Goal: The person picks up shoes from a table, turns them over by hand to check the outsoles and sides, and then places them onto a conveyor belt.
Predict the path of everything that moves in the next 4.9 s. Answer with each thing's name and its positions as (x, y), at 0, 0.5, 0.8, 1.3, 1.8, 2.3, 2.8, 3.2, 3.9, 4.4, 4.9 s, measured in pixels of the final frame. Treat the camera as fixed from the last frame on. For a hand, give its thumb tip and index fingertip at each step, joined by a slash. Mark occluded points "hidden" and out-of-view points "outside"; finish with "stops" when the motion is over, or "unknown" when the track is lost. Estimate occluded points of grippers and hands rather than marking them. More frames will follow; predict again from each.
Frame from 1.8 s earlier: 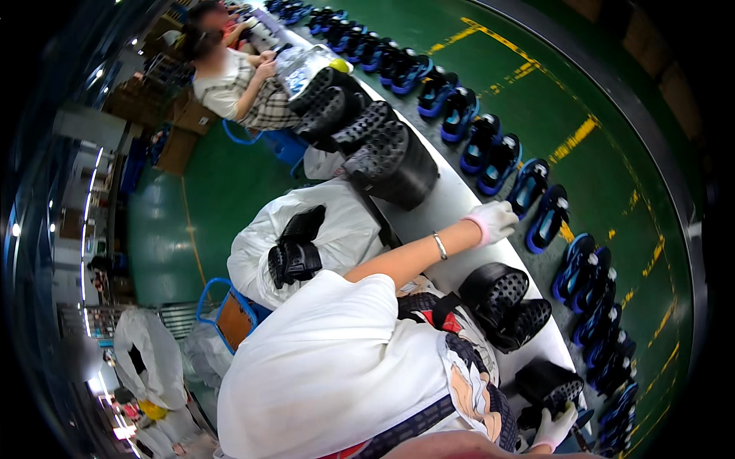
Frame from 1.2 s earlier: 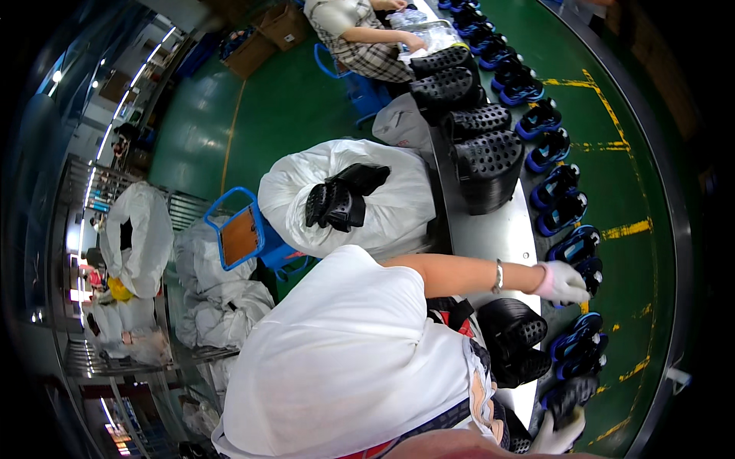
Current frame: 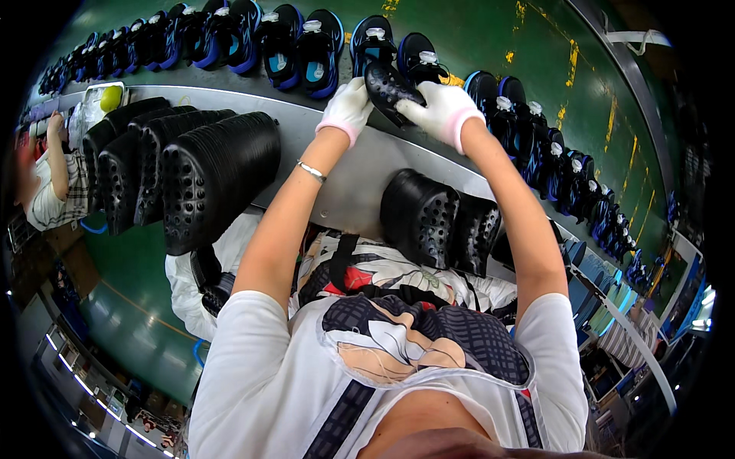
black perforated shoe insert: hidden hidden hidden hidden hidden (557, 266) (546, 267) (564, 279) (388, 128) (372, 105) (387, 86)
black and blue sneaker: (373, 46) (372, 43) (368, 42) (363, 43) (360, 46) (313, 48) stops
black and blue sneaker: (421, 61) (421, 61) (421, 61) (421, 61) (421, 61) (421, 61) (421, 61) (421, 61) (421, 61) (421, 61) (371, 46)
left hand: (377, 99)/(376, 87) (391, 93)/(386, 88) (390, 93)/(380, 87) (385, 89)/(375, 87) (373, 78)/(359, 71) (332, 91)/(335, 65) (328, 109)/(326, 90) (332, 112)/(330, 93) (399, 123)/(412, 112) (366, 83)/(376, 91) (363, 88)/(361, 78)
right hand: (404, 106)/(428, 105) (384, 67)/(397, 67) (378, 66)/(388, 66) (378, 64)/(377, 61) (473, 119)/(475, 107) (568, 296)/(573, 291) (533, 292)/(542, 284) (548, 305)/(559, 297) (423, 179)/(435, 148) (382, 128)/(403, 126) (398, 94)/(410, 105)

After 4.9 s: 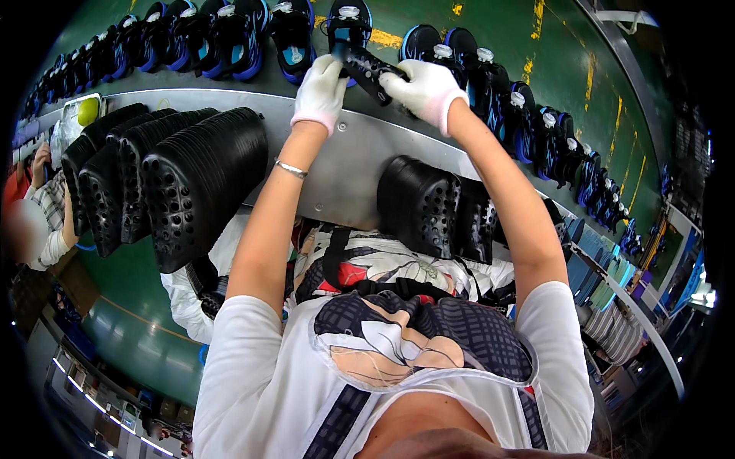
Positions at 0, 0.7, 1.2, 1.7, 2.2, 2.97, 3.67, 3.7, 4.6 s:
black perforated shoe insert: hidden hidden hidden (562, 239) (554, 239) (573, 240) (385, 120) (381, 118) hidden
black and blue sneaker: (349, 32) (344, 31) (340, 32) (323, 28) (302, 34) stops
black and blue sneaker: (419, 52) (419, 52) (419, 52) (419, 52) (419, 52) (419, 52) (419, 52) (419, 52) (367, 40)
left hand: (345, 76)/(343, 65) (374, 73)/(361, 71) (371, 71)/(358, 69) (322, 56)/(316, 43) (352, 105)/(352, 94) (380, 103)/(380, 89) (354, 67)/(372, 76) (353, 64)/(370, 74) (384, 88)/(376, 82)
right hand: (383, 80)/(396, 90) (357, 52)/(363, 48) (338, 48)/(350, 46) (512, 136)/(508, 125) (543, 257)/(555, 246) (549, 256)/(571, 241) (385, 145)/(404, 130) (382, 140)/(402, 128) (382, 65)/(389, 65)

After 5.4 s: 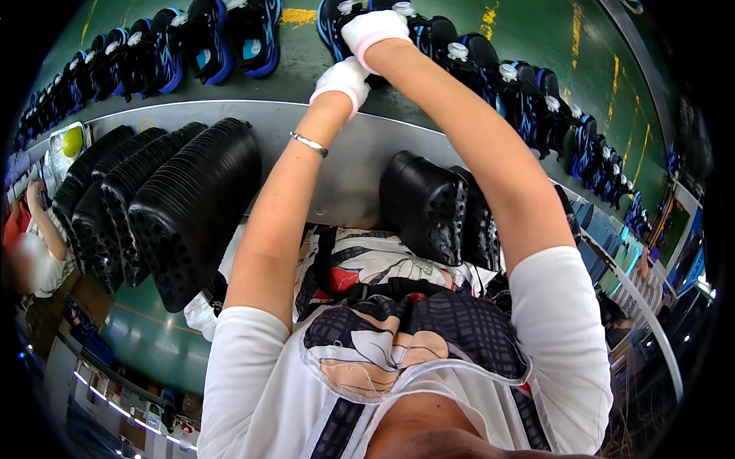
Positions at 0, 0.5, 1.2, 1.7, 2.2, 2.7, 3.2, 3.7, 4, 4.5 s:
black perforated shoe insert: hidden hidden (553, 226) (575, 219) (396, 127) (363, 94) (373, 42) hidden hidden hidden
black and blue sneaker: (341, 28) (322, 28) (290, 34) stops
black and blue sneaker: (417, 37) (417, 37) (417, 37) (417, 37) (417, 37) (417, 37) (349, 9) (337, 13) stops
left hand: (363, 86)/(359, 72) (319, 72)/(321, 48) (337, 106)/(338, 79) (385, 107)/(383, 82) (402, 110)/(408, 90) (349, 68)/(360, 68) (358, 66)/(357, 48) (361, 68)/(362, 56) (359, 65)/(352, 61) (350, 65)/(345, 56)
right hand: (362, 42)/(359, 38) (529, 160)/(528, 152) (539, 252)/(549, 243) (564, 250)/(577, 240) (426, 171)/(435, 134) (374, 126)/(400, 113) (386, 62)/(408, 69) (351, 34)/(370, 32) (340, 40)/(352, 37) (337, 37)/(342, 32)

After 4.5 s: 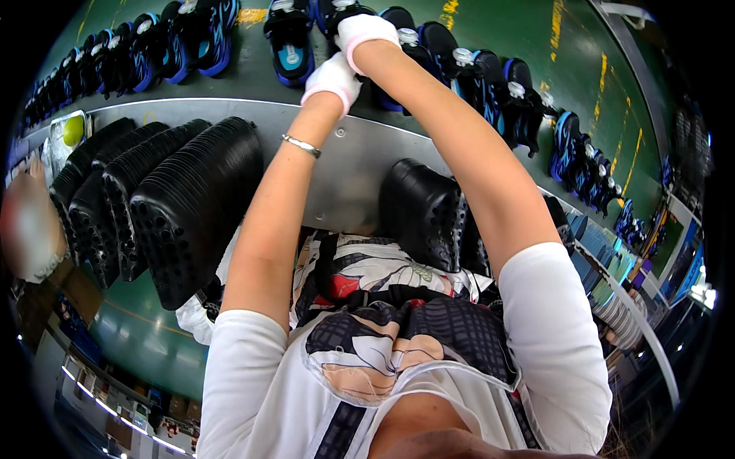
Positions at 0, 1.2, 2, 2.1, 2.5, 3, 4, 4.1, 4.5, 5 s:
black perforated shoe insert: hidden (543, 225) (465, 163) (447, 150) (392, 119) (392, 86) hidden hidden hidden hidden
black and blue sneaker: (339, 20) (291, 34) stops
black and blue sneaker: (396, 57) (396, 57) (396, 57) (396, 57) (396, 57) (396, 57) (343, 36) (343, 37) (338, 36) (329, 40)
left hand: (354, 74)/(349, 65) (358, 100)/(355, 72) (463, 90)/(476, 105) (441, 77)/(463, 92) (364, 55)/(389, 73) (356, 98)/(354, 86) (375, 89)/(368, 83) (373, 88)/(366, 84) (367, 91)/(360, 81) (358, 84)/(352, 76)
right hand: (343, 46)/(348, 41) (530, 250)/(550, 232) (478, 215)/(504, 172) (456, 202)/(479, 149) (403, 149)/(426, 139) (408, 103)/(431, 101) (360, 56)/(367, 54) (360, 58)/(366, 55) (369, 63)/(360, 55) (364, 62)/(357, 52)

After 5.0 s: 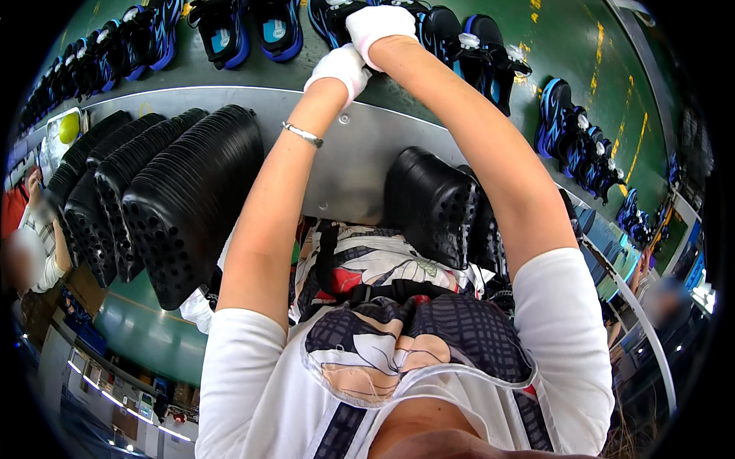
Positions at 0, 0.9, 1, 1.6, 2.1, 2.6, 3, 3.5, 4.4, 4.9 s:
black perforated shoe insert: hidden hidden hidden (556, 235) (591, 248) (450, 134) (410, 90) (412, 53) (362, 35) hidden
black and blue sneaker: (334, 22) (304, 18) (288, 11) (274, 12) stops
black and blue sneaker: (409, 19) (409, 19) (409, 19) (409, 19) (409, 19) (409, 19) (409, 19) (335, 3) (344, 17) (335, 14)
left hand: (365, 68)/(358, 60) (294, 20)/(273, 26) (278, 9)/(258, 13) (282, 47)/(266, 28) (348, 57)/(338, 38) (451, 108)/(460, 97) (404, 76)/(405, 67) (364, 48)/(360, 37) (377, 72)/(371, 57) (365, 63)/(356, 59)
right hand: (371, 45)/(364, 35) (560, 231)/(559, 227) (573, 250)/(571, 246) (542, 261)/(551, 251) (575, 271)/(588, 264) (480, 186)/(488, 155) (422, 133)/(440, 122) (430, 85)/(447, 88) (380, 39)/(396, 40) (352, 39)/(353, 34)

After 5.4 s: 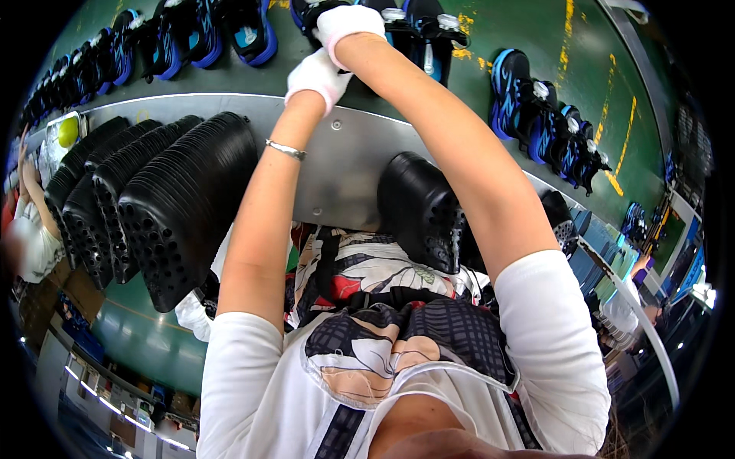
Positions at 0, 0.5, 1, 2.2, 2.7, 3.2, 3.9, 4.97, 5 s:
black perforated shoe insert: hidden hidden (548, 226) (417, 157) (390, 91) (389, 44) hidden hidden hidden
black and blue sneaker: (316, 18) (263, 13) stops
black and blue sneaker: (388, 25) (388, 25) (400, 43) (378, 26) (378, 26) (375, 31) (363, 23) (353, 29) (353, 29)
left hand: (349, 68)/(337, 61) (356, 71)/(346, 46) (389, 76)/(383, 56) (404, 80)/(434, 105) (367, 47)/(373, 60) (384, 95)/(384, 70) (381, 76)/(367, 72) (352, 45)/(332, 37) (345, 40)/(323, 35)
right hand: (330, 43)/(328, 33) (534, 145)/(536, 130) (546, 253)/(554, 243) (440, 201)/(452, 149) (400, 121)/(427, 115) (402, 55)/(417, 55) (378, 55)/(376, 51) (462, 94)/(467, 95) (477, 107)/(480, 109)

